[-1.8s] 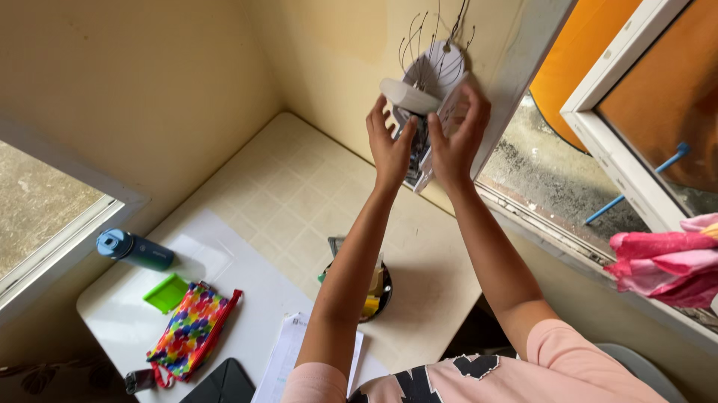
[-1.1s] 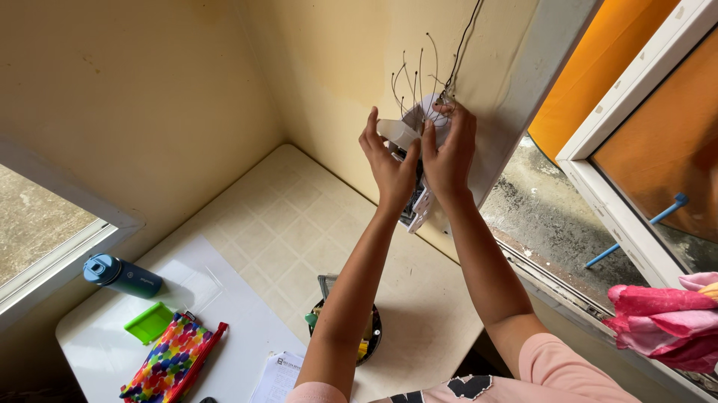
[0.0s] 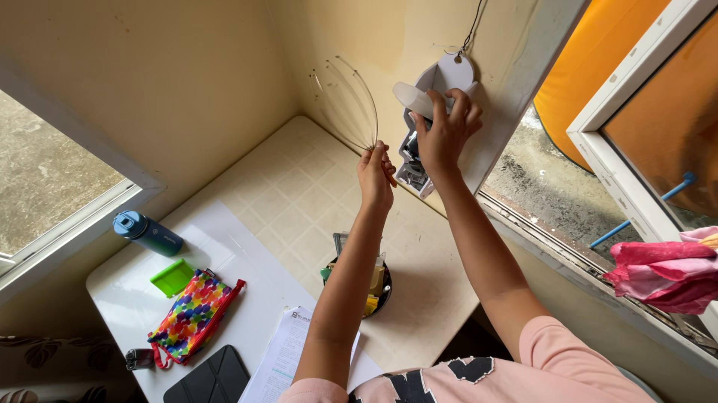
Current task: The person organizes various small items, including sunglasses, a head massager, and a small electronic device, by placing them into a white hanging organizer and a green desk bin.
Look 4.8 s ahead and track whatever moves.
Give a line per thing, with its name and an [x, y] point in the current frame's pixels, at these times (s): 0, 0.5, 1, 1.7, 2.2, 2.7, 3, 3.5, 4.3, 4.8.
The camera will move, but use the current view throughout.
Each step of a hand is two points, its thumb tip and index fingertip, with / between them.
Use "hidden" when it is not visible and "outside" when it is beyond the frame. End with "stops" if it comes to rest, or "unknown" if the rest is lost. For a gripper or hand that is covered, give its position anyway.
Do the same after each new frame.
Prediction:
wire head massager with orange handle: [361, 129] [370, 165] [421, 267] [395, 250] [400, 264] stops
translucent plastic case: [415, 101] [422, 181] [433, 279] [418, 285] stops
black sunglasses: [413, 129] [413, 129] [413, 129] [413, 129] [421, 137] [426, 133] [422, 132] [416, 126] [420, 134] [416, 107]
left hand: [378, 143]/[383, 149] [391, 186]/[390, 180] [419, 295]/[418, 288] [417, 268]/[403, 251] [408, 159]/[411, 152] [410, 157]/[411, 152] [419, 145]/[420, 152] [413, 134]/[411, 142] [419, 143]/[420, 152] [411, 131]/[421, 120]
right hand: [415, 116]/[430, 94] [413, 191]/[433, 170] [428, 263]/[443, 265] [422, 246]/[428, 235] [419, 157]/[421, 154] [427, 149]/[429, 147] [418, 150]/[420, 152] [430, 139]/[440, 112] [418, 163]/[427, 156] [435, 145]/[452, 133]

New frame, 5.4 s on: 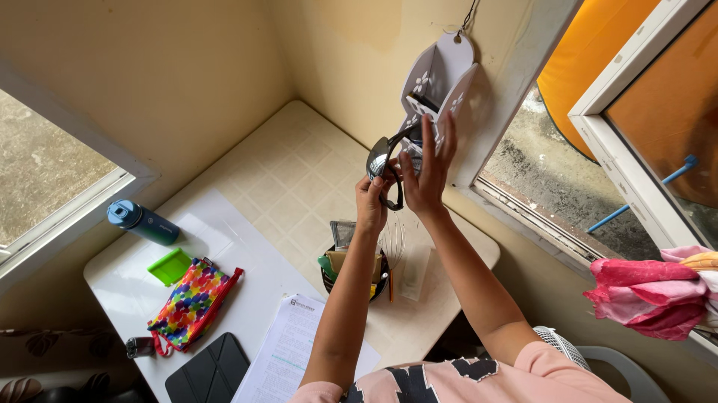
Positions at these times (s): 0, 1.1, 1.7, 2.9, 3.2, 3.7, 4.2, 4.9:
black sunglasses: [384, 163] [416, 235] [417, 244] stops
blue-framed eyeglasses: [412, 148] [412, 148] [412, 148] [415, 138] [409, 152] [400, 156] [386, 187] [394, 171]
left hand: [378, 179]/[392, 166] [413, 226]/[412, 233] [397, 152]/[406, 149] [393, 152]/[406, 153] [381, 146]/[397, 146] [382, 163]/[386, 169] [381, 180]/[374, 170] [380, 150]/[395, 153]
right hand: [405, 151]/[429, 116] [406, 243]/[424, 229] [406, 146]/[421, 128] [418, 146]/[420, 144] [393, 184]/[394, 188] [417, 164]/[417, 166] [393, 161]/[394, 159] [402, 146]/[404, 149]

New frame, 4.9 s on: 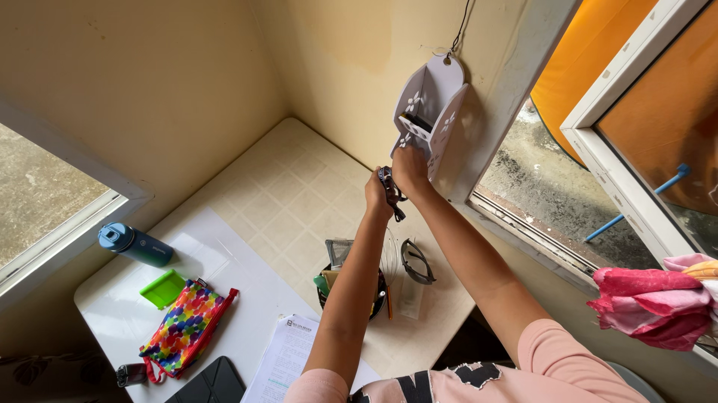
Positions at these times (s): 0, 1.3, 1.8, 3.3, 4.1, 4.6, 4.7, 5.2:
blue-framed eyeglasses: [390, 191] [400, 259] stops
small black device: [417, 122] [409, 119] hidden [412, 242] [404, 248] stops
left hand: [376, 170]/[391, 172] [400, 143]/[405, 138] [387, 124]/[414, 123] [405, 229]/[398, 225] [391, 133]/[405, 125] stops
right hand: [398, 166]/[400, 168] [412, 138]/[414, 135] [401, 131]/[407, 125] [405, 244]/[415, 235] [390, 113]/[402, 110] [394, 120]/[405, 117] [397, 119]/[407, 112] [399, 125]/[402, 120]

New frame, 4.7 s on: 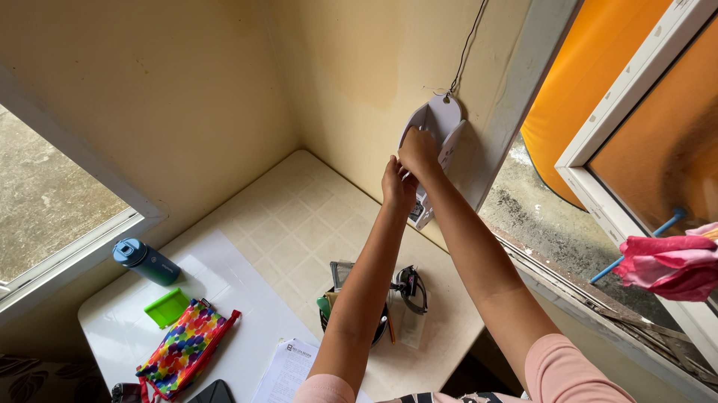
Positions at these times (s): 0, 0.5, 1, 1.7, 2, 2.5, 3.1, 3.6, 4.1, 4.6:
small yellow tube: hidden [402, 146] [415, 283] [408, 285] stops
clear plastic bag with dark item: [411, 207] [411, 207] [411, 207] hidden hidden hidden [405, 201] [384, 231] [396, 242] [398, 242]
silver metal clipper: hidden hidden hidden hidden [392, 221] [399, 244] [391, 239] hidden hidden hidden
left hand: [392, 159]/[408, 158] [392, 160]/[410, 154] [402, 241]/[406, 244] [391, 218]/[398, 218] [388, 213]/[399, 217] [387, 225]/[392, 230] [383, 224]/[386, 229] [381, 223]/[387, 224] [392, 228]/[396, 231] [394, 226]/[399, 231]
right hand: [402, 147]/[411, 142] [404, 151]/[406, 146] [408, 282]/[413, 279] [399, 216]/[403, 202] [396, 218]/[396, 214] [382, 207]/[401, 203] [387, 218]/[404, 217] [381, 228]/[383, 225] [406, 211]/[408, 211] [408, 212]/[408, 213]

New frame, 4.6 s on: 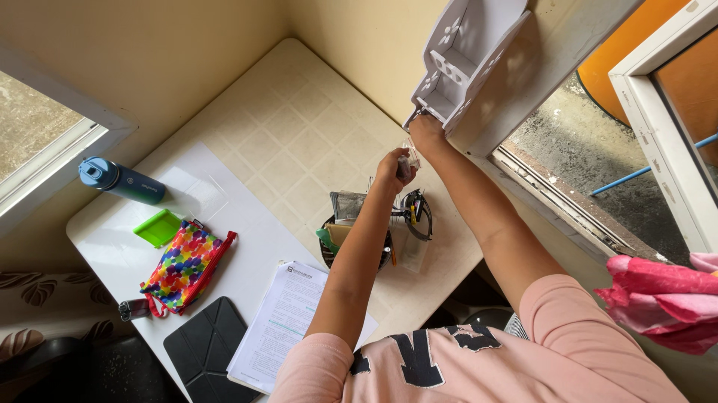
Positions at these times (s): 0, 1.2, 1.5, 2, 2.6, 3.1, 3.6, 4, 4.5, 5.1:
clear plastic bag with dark item: [406, 166] [407, 166] [407, 167] [403, 164] [407, 158] [399, 162] [396, 168] [389, 174] [339, 250] [289, 310]
small white stick: hidden hidden hidden hidden hidden hidden [417, 114] [408, 147] [358, 244] hidden
left hand: [403, 148]/[408, 154] [405, 141]/[408, 149] [405, 139]/[408, 147] [402, 135]/[405, 144] [406, 130]/[412, 136] [397, 137]/[399, 146] [393, 143]/[401, 146] [385, 150]/[395, 159] [325, 230]/[343, 229] [272, 307]/[282, 297]
right hand: [420, 130]/[419, 130] [425, 141]/[427, 119] [436, 140]/[424, 109] [434, 143]/[425, 111] [415, 127]/[416, 129] [415, 129]/[423, 122] [406, 134]/[413, 126] [415, 153]/[403, 143] [341, 259]/[334, 240] [293, 293]/[289, 295]

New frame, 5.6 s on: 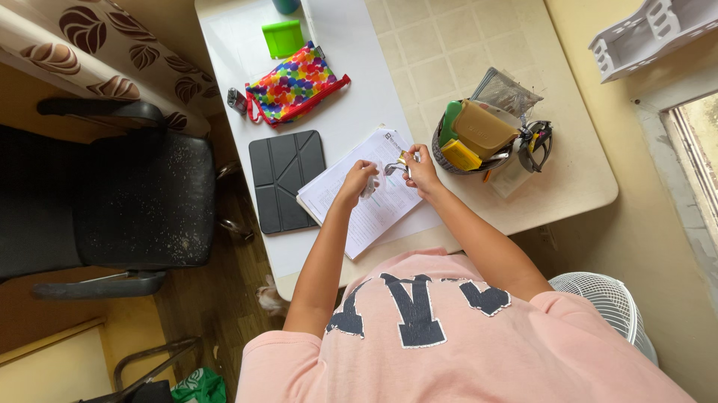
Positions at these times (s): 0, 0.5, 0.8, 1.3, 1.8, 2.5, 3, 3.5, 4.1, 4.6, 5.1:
wire head massager with orange handle: [507, 151] [507, 151] [507, 151] [507, 151] [507, 151] [507, 151] [507, 151] [513, 133] [509, 137] [495, 164] [498, 178]
black sunglasses: [536, 148] [536, 148] [536, 148] [536, 148] [536, 148] [536, 148] [536, 148] [541, 133] [528, 141] [529, 141] [540, 140]
silver metal clipper: [394, 168] [403, 175] [415, 183] [417, 193] [434, 187] [439, 213] [439, 213] hidden hidden hidden hidden
small brass padlock: [403, 159] [419, 170] [428, 176] [457, 197] [446, 190] [449, 199] [450, 195] [450, 195] hidden hidden hidden
small white stick: hidden hidden [434, 172] [463, 194] [452, 190] [468, 201] [471, 207] stops
round dark desk bin with pouches: [475, 137] [475, 137] [475, 137] [475, 137] [475, 137] [475, 137] [473, 130] [470, 117] stops
left hand: [375, 169]/[375, 166] [390, 187]/[381, 170] [403, 191]/[409, 174] [411, 179]/[416, 178] [430, 179]/[434, 181] [442, 193]/[441, 191] [455, 153]/[463, 158] [502, 176]/[487, 169] [501, 161]/[490, 162] [493, 173]/[474, 194] [476, 183]/[462, 207]
right hand: [405, 154]/[410, 154] [412, 171]/[412, 165] [428, 179]/[436, 170] [454, 197]/[466, 187] [442, 191]/[445, 184] [451, 210]/[456, 207] [486, 161]/[503, 145] [530, 147]/[550, 124] [543, 133]/[544, 139] [529, 144]/[536, 145] [551, 158]/[522, 155]

